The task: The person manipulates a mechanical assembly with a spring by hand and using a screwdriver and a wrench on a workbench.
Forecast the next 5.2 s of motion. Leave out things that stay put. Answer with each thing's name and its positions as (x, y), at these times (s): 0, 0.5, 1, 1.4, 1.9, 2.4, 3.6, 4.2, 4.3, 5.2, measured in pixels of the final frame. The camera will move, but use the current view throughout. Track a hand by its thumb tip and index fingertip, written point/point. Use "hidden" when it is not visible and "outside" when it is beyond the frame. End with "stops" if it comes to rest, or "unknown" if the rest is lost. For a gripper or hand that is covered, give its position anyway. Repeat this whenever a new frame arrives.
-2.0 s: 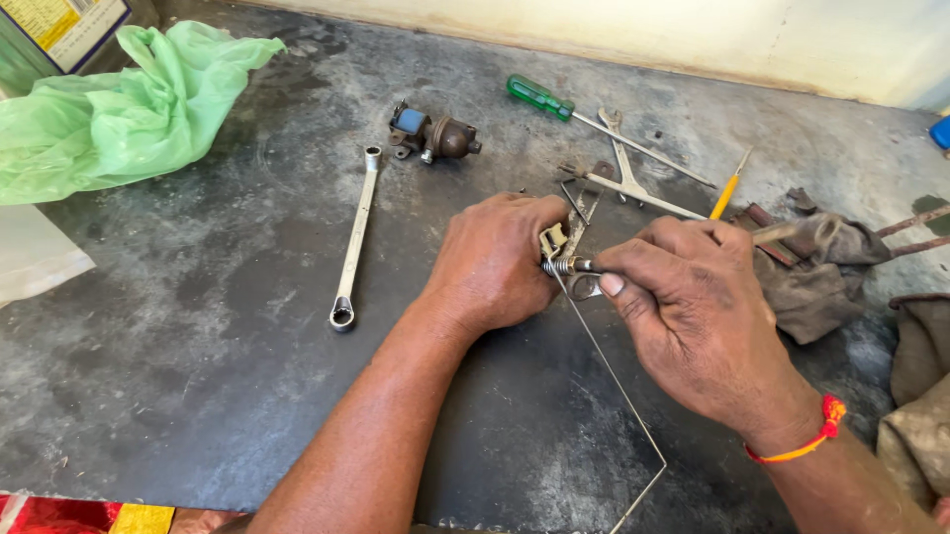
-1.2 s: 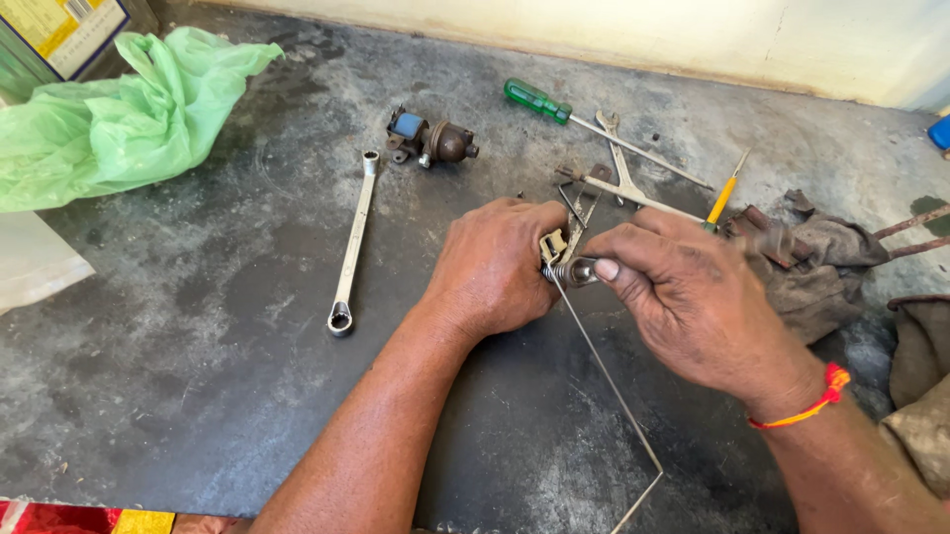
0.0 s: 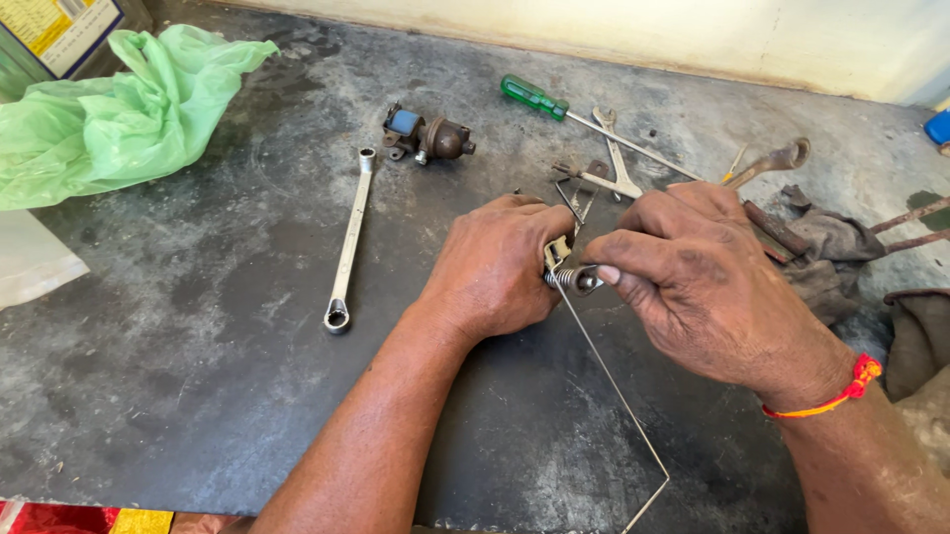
dark rusty ring wrench: (705, 205) (675, 250) (617, 270) (680, 242) (611, 275) (617, 311) (687, 242) (605, 277) (672, 270) (689, 239)
left hand: (563, 274)/(551, 249) (566, 271)/(555, 243) (553, 264)/(552, 240) (557, 265)/(558, 238) (559, 262)/(550, 239) (553, 249)/(546, 232) (563, 269)/(549, 247) (558, 265)/(549, 243) (552, 273)/(547, 246) (562, 275)/(549, 248)
right hand: (605, 281)/(593, 260) (597, 258)/(588, 246) (616, 266)/(602, 257) (603, 259)/(594, 247) (615, 274)/(602, 265) (597, 285)/(578, 292) (600, 270)/(598, 262) (610, 272)/(598, 267) (608, 274)/(603, 264) (595, 273)/(597, 262)

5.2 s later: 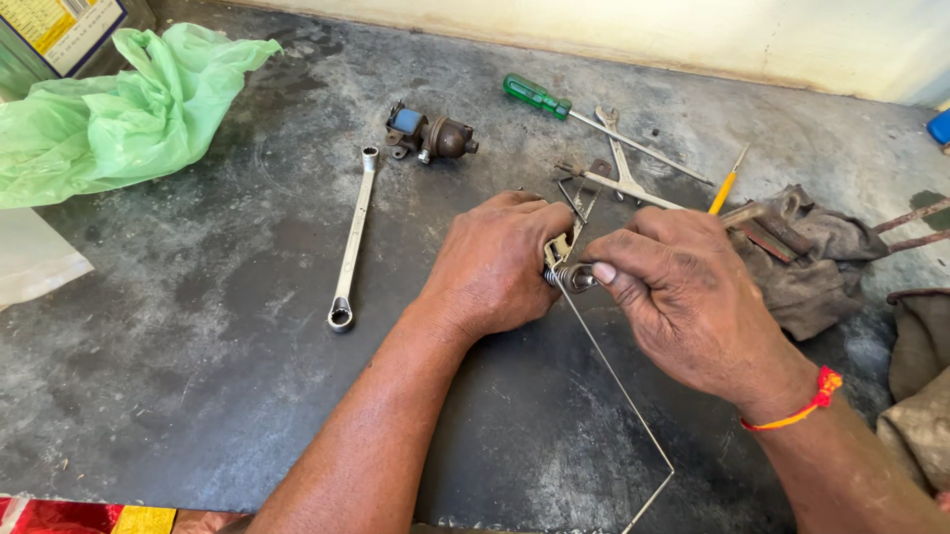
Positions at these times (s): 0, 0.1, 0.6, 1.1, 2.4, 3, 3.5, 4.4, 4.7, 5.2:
metal spring assembly with long bent wire: (557, 260) (553, 255) (555, 252) (551, 256) (545, 254) (564, 257) (546, 240) (542, 254) stops
dark rusty ring wrench: (690, 237) (621, 273) (605, 273) (665, 248) (698, 269) (687, 249) (729, 298) (677, 314) stops
green-handled screwdriver with yellow shaft: (715, 206) (715, 206) (715, 206) (715, 206) (715, 206) (715, 206) (715, 206) (772, 204) (866, 179) (805, 214)
left hand: (564, 273)/(551, 247) (557, 274)/(546, 246) (565, 264)/(555, 242) (560, 276)/(552, 247) (499, 152)/(572, 212) (527, 179)/(603, 221) (526, 158)/(548, 199) (531, 165)/(557, 216) (534, 168)/(555, 208) (540, 171)/(564, 212)
right hand: (596, 272)/(599, 260) (594, 269)/(595, 260) (612, 266)/(604, 264) (590, 266)/(585, 254) (572, 281)/(591, 208) (595, 269)/(615, 221) (588, 314)/(609, 268) (739, 220)/(759, 190) (761, 207)/(754, 199) (688, 246)/(711, 206)

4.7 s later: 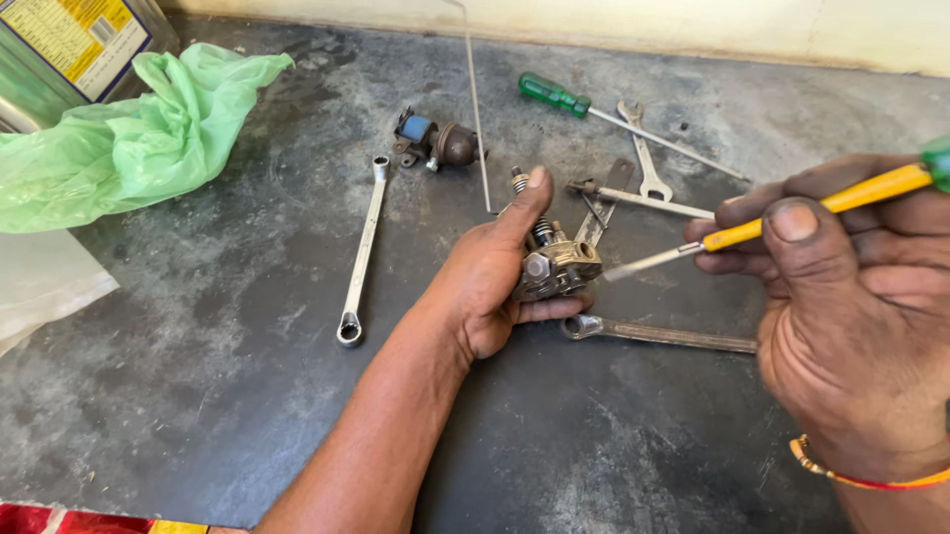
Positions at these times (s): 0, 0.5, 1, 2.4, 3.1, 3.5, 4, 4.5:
metal spring assembly with long bent wire: (557, 267) (556, 268) (554, 264) (548, 260) (535, 249) (545, 246) (551, 259) (560, 252)
green-handled screwdriver with yellow shaft: (905, 179) (830, 223) (812, 148) (823, 201) (883, 185) (877, 201) (839, 140) (858, 199)
left hand: (539, 176)/(567, 214) (545, 178)/(577, 218) (552, 181)/(574, 224) (538, 183)/(560, 212) (511, 175)/(571, 214) (516, 173)/(578, 208) (528, 188)/(621, 222) (530, 203)/(606, 222)
right hand: (779, 215)/(772, 205) (693, 260)/(717, 216) (671, 216)/(680, 185) (687, 229)/(709, 209) (743, 209)/(764, 187) (714, 218)/(740, 203) (694, 184)/(706, 172) (725, 208)/(746, 194)

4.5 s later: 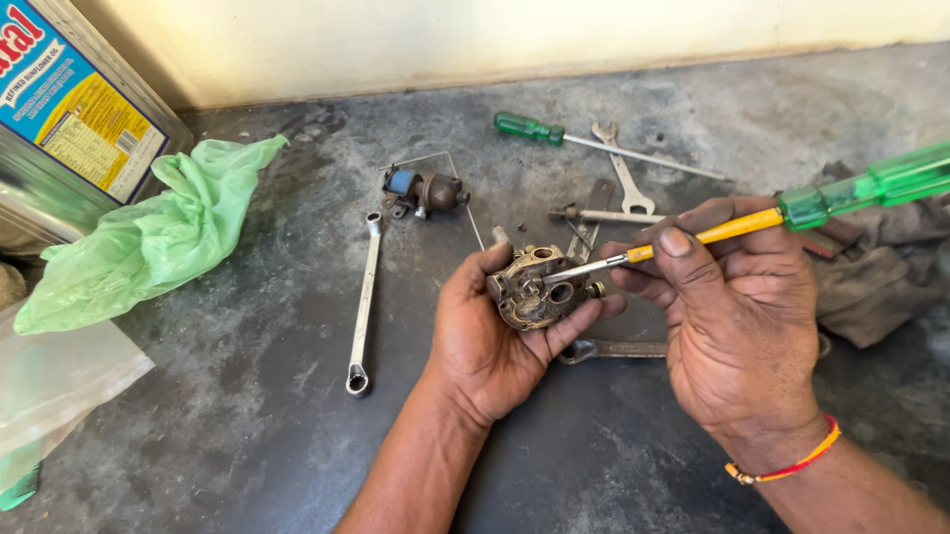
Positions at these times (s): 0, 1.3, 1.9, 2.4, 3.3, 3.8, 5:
metal spring assembly with long bent wire: (534, 286) (533, 255) (542, 253) (533, 254) (537, 260) (495, 239) (550, 275)
dark rusty ring wrench: (653, 350) (653, 350) (653, 350) (653, 350) (653, 350) (653, 350) (686, 339)
green-handled screwdriver with yellow shaft: (791, 212) (583, 456) (576, 438) (583, 447) (598, 451) (697, 194) (662, 236)
left hand: (500, 243)/(574, 252) (474, 238)/(549, 243) (490, 242)/(555, 247) (488, 241)/(552, 245) (486, 235)/(539, 241) (510, 226)/(494, 211) (572, 308)/(553, 246)
right hand: (669, 234)/(687, 218) (545, 385)/(528, 358) (549, 380)/(519, 335) (549, 382)/(520, 345) (557, 368)/(539, 345) (715, 237)/(726, 205) (663, 307)/(671, 319)

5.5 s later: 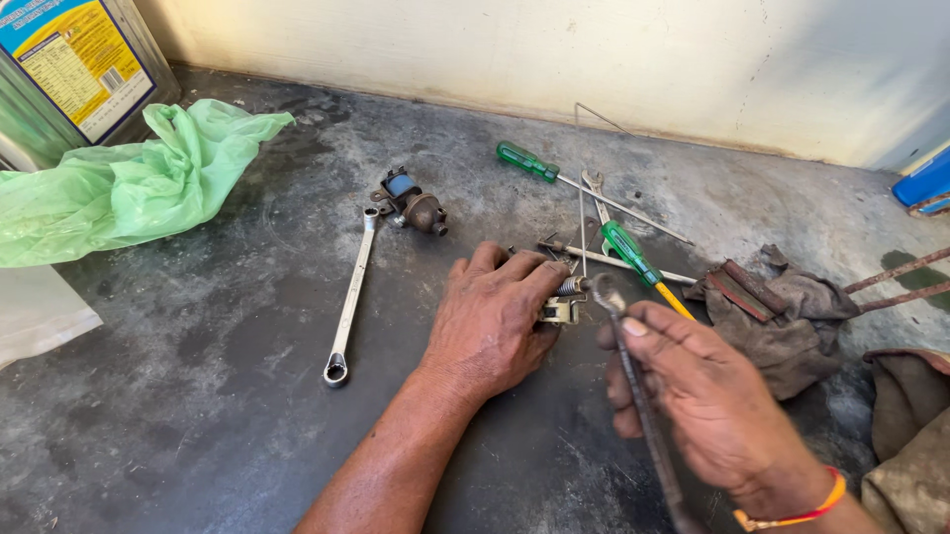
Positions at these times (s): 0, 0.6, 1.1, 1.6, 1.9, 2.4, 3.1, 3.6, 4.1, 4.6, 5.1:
metal spring assembly with long bent wire: (560, 300) (569, 307) (553, 303) (565, 311) (564, 310) (571, 329) (566, 329) (578, 332) (552, 310) (547, 310) (535, 307)
dark rusty ring wrench: (649, 415) (535, 427) (610, 417) (661, 333) (689, 318) (682, 343) (663, 385) (641, 323) (642, 341) (643, 359) (640, 380)
left hand: (552, 329)/(563, 269) (562, 318)/(566, 279) (571, 320)/(549, 286) (567, 329)/(561, 298) (564, 325)/(561, 297) (563, 346)/(574, 301) (545, 329)/(561, 299) (571, 376)/(555, 266) (532, 285)/(516, 258) (530, 268)/(514, 280) (523, 259)/(515, 274)
right hand: (637, 330)/(614, 343) (604, 330)/(568, 340) (603, 335)/(583, 328) (651, 345)/(651, 317) (672, 329)/(694, 306) (612, 350)/(635, 338) (622, 342)/(604, 365) (623, 318)/(646, 352) (599, 316)/(618, 356) (613, 323)/(599, 353) (602, 344)/(570, 360)

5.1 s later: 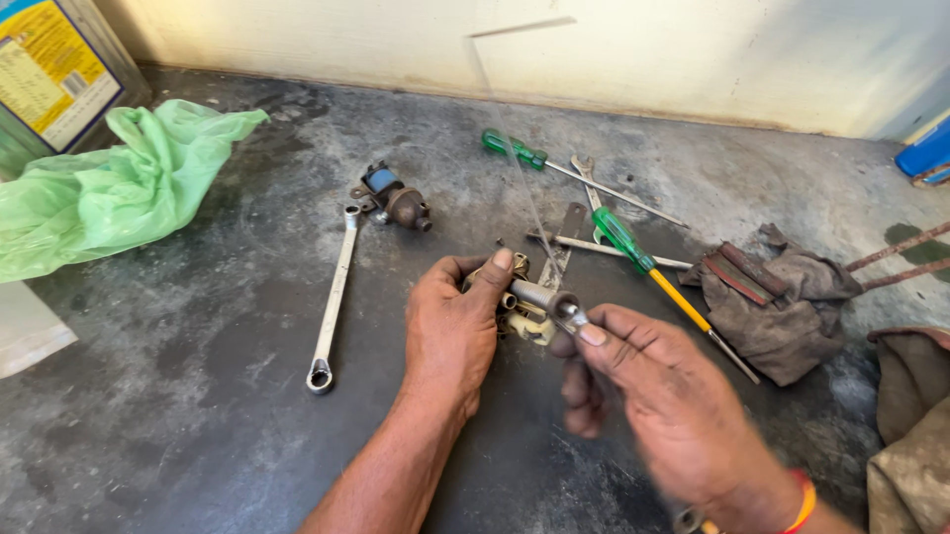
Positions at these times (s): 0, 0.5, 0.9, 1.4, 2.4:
metal spring assembly with long bent wire: (522, 303) (521, 315) (528, 341) (511, 309) (518, 312)
dark rusty ring wrench: (623, 408) (634, 388) (695, 358) (688, 336) (699, 323)
left hand: (507, 253)/(501, 268) (515, 265)/(512, 277) (539, 295)/(518, 289) (527, 320)/(489, 229) (536, 348)/(508, 298)
right hand: (592, 340)/(560, 358) (582, 357)/(567, 378) (597, 393)/(589, 368) (595, 390)/(573, 347) (609, 366)/(619, 330)

